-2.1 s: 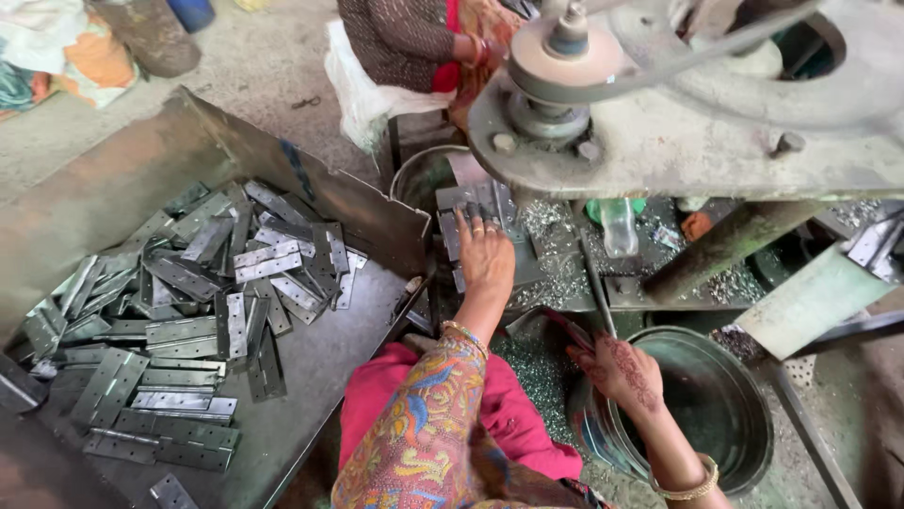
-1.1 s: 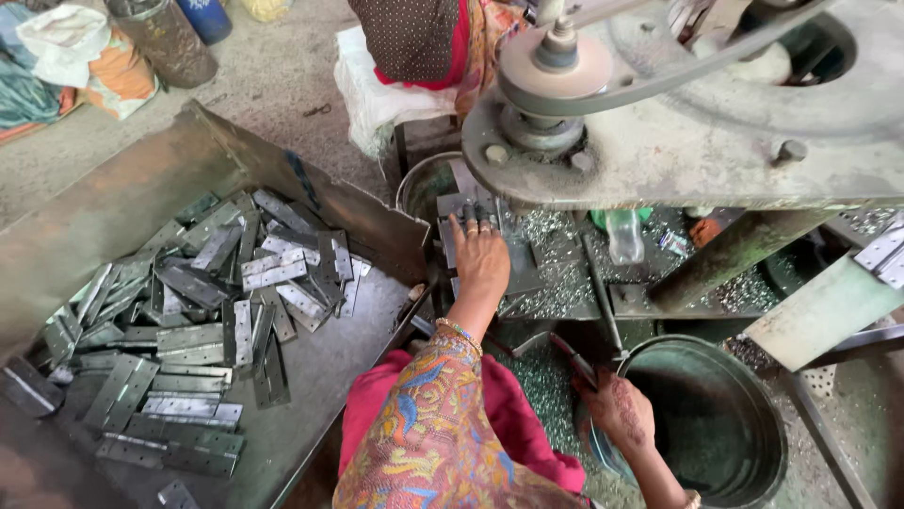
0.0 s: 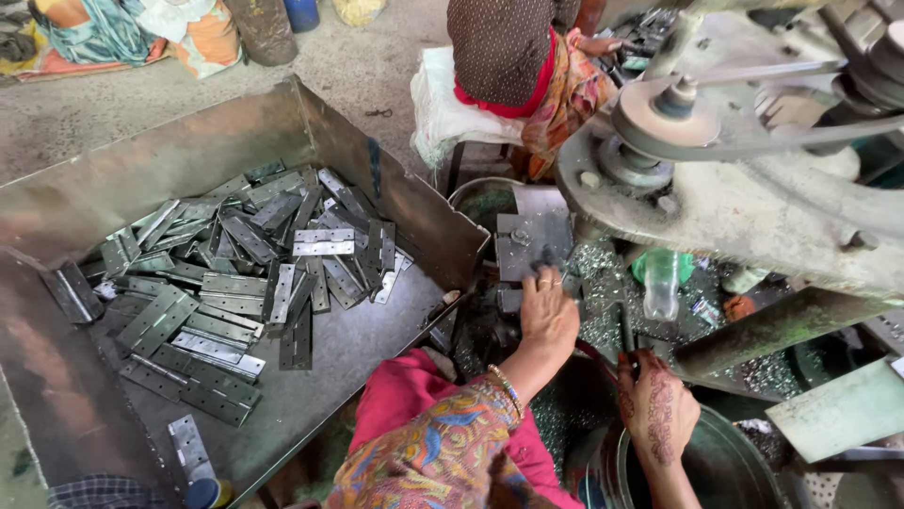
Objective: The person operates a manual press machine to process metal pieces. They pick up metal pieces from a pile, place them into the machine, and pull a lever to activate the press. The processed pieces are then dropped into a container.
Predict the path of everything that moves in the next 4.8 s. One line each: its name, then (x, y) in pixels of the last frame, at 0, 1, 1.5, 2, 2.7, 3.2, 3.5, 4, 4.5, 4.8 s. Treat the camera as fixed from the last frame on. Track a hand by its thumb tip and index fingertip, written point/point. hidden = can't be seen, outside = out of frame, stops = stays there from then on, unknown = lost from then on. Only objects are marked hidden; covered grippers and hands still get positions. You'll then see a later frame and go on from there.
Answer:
metal press lever handle: (607, 366) (602, 369) (603, 357) (600, 355) (601, 348) (598, 390) (596, 359) (603, 358) (603, 362) (604, 388)
stack of steel hinges: (548, 271) (546, 266) (547, 267) (547, 268) (545, 259) (543, 249) (551, 248) (549, 241) stops
left hand: (568, 308)/(556, 298) (562, 293)/(551, 275) (565, 305)/(552, 283) (557, 309)/(553, 288) (550, 298)/(545, 286) (560, 291)/(545, 275) (556, 294)/(548, 285) (554, 281)/(546, 264) stops
right hand: (622, 359)/(639, 359) (610, 394)/(632, 389) (603, 367)/(632, 380) (605, 372)/(633, 385) (595, 356)/(626, 365) (597, 407)/(615, 406) (599, 369)/(621, 376) (598, 370)/(625, 378) (598, 373)/(624, 385) (602, 400)/(624, 406)

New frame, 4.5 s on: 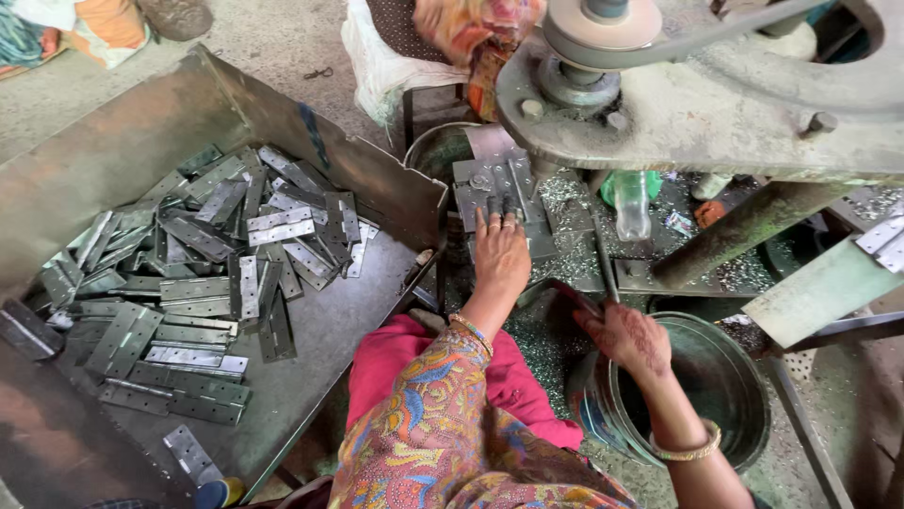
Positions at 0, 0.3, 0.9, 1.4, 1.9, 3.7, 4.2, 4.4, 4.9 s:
metal press lever handle: (582, 301) (587, 325) (588, 321) (582, 303) (579, 293) hidden hidden hidden hidden
stack of steel hinges: (275, 335) (275, 335) (275, 335) (275, 335) (275, 335) (221, 351) (295, 339) (308, 352) (395, 308)
left hand: (521, 238)/(515, 219) (525, 235)/(516, 217) (517, 223)/(508, 205) (513, 215)/(503, 197) (516, 219)/(508, 203) (253, 313)/(245, 308) (337, 338)/(337, 331) (345, 339)/(348, 336) (424, 275)/(403, 260)
right hand: (578, 313)/(605, 319) (586, 338)/(609, 339) (589, 341)/(605, 334) (582, 325)/(612, 330) (586, 310)/(613, 315) unknown

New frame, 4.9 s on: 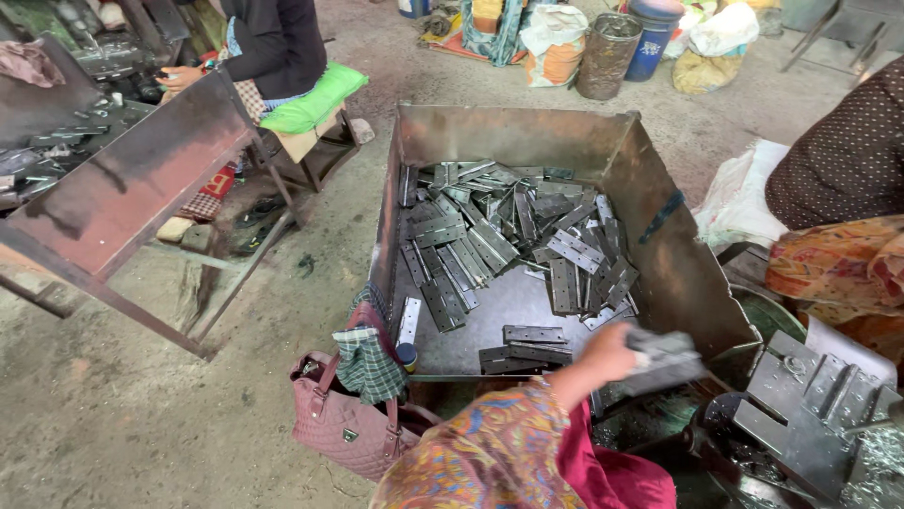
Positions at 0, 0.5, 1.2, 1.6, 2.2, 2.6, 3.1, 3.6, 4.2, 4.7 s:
metal press lever handle: hidden (805, 501) outside outside outside outside outside outside outside outside
stack of steel hinges: (661, 362) (815, 386) (876, 426) (868, 412) (865, 413) (854, 402) (856, 385) (863, 372) (862, 436) (862, 432)
left hand: (649, 360)/(639, 334) (766, 469)/(771, 450) (814, 488)/(801, 445) (801, 472)/(797, 426) (796, 444)/(795, 419) (806, 440)/(795, 408) (806, 415)/(801, 392) (808, 394)/(808, 375) (780, 464)/(794, 441) (798, 474)/(833, 466)
right hand: (731, 462)/(748, 470) (740, 479)/(763, 487) outside outside outside outside outside outside outside outside

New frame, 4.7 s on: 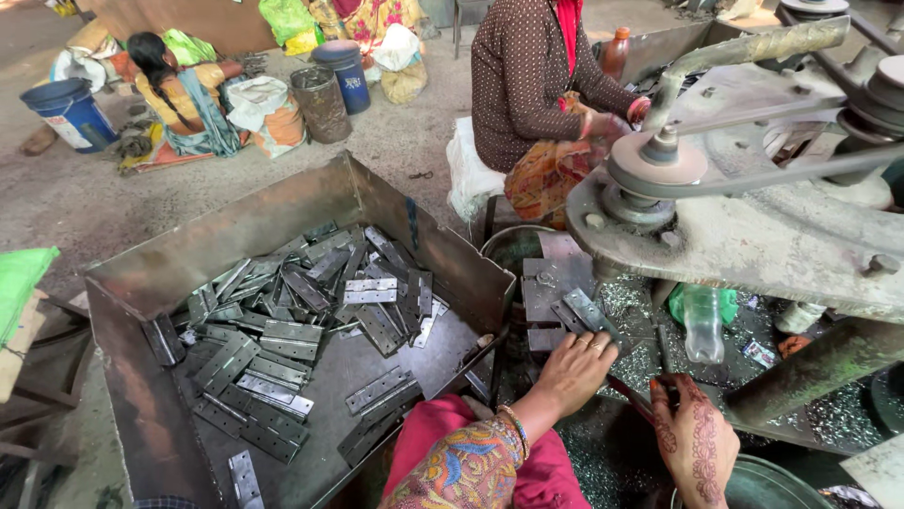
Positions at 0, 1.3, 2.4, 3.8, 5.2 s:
metal press lever handle: (636, 400) (633, 396) (636, 399) (637, 431) (631, 392)
stack of steel hinges: (586, 320) (578, 325) (584, 306) (579, 283) hidden
left hand: (598, 365)/(611, 343) (590, 367)/(583, 343) (591, 336)/(581, 321) (578, 326)/(577, 305) (394, 402)/(365, 379)
right hand: (655, 387)/(667, 382) (643, 387)/(661, 394) (638, 416)/(663, 423) (638, 459)/(657, 458) (656, 383)/(667, 379)

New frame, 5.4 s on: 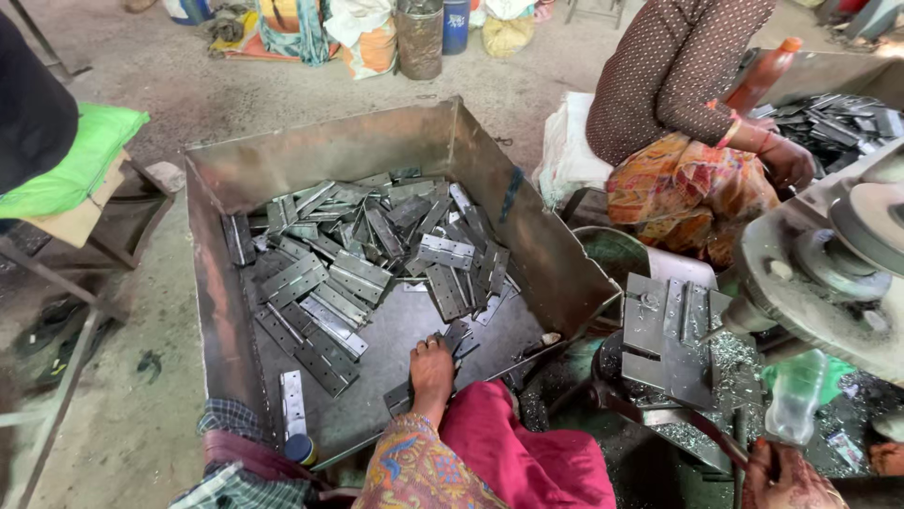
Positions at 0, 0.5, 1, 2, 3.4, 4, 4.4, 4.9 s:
metal press lever handle: (729, 445) (746, 434) (768, 481) hidden (728, 430) (732, 436) (718, 485) (718, 478)
stack of steel hinges: (449, 346) (473, 331) (793, 430) (826, 462) (748, 374) (761, 371) (755, 361) (752, 331)
left hand: (448, 358)/(438, 344) (464, 338)/(460, 330) (733, 430)/(730, 404) (749, 439)/(746, 418) (707, 402)/(694, 361) (726, 400)/(705, 357) (717, 393)/(698, 365) (716, 369)/(698, 339)
right hand: (760, 439)/(772, 432) (767, 432)/(780, 439) (750, 470)/(795, 414) (775, 472)/(775, 431) (737, 465)/(758, 472) (758, 467)/(767, 479) outside outside

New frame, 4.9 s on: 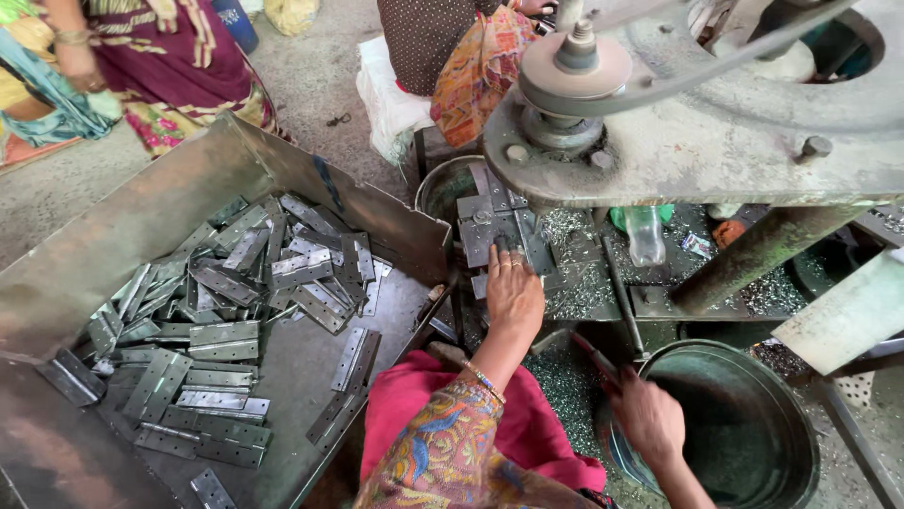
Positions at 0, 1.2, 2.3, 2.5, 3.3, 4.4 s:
metal press lever handle: (596, 359) (600, 369) (608, 348) (616, 341) (629, 370) (629, 370)
stack of steel hinges: (521, 243) (526, 253) (535, 289) (537, 289) (537, 432) (525, 439)
left hand: (539, 278)/(519, 260) (527, 270)/(519, 249) (549, 346)/(533, 297) (536, 336)/(531, 286) (540, 409)/(552, 410) (526, 434)/(535, 419)
right hand: (608, 387)/(624, 379) (606, 391)/(625, 382) (603, 347)/(621, 346) (609, 344)/(619, 339) outside (897, 404)/outside

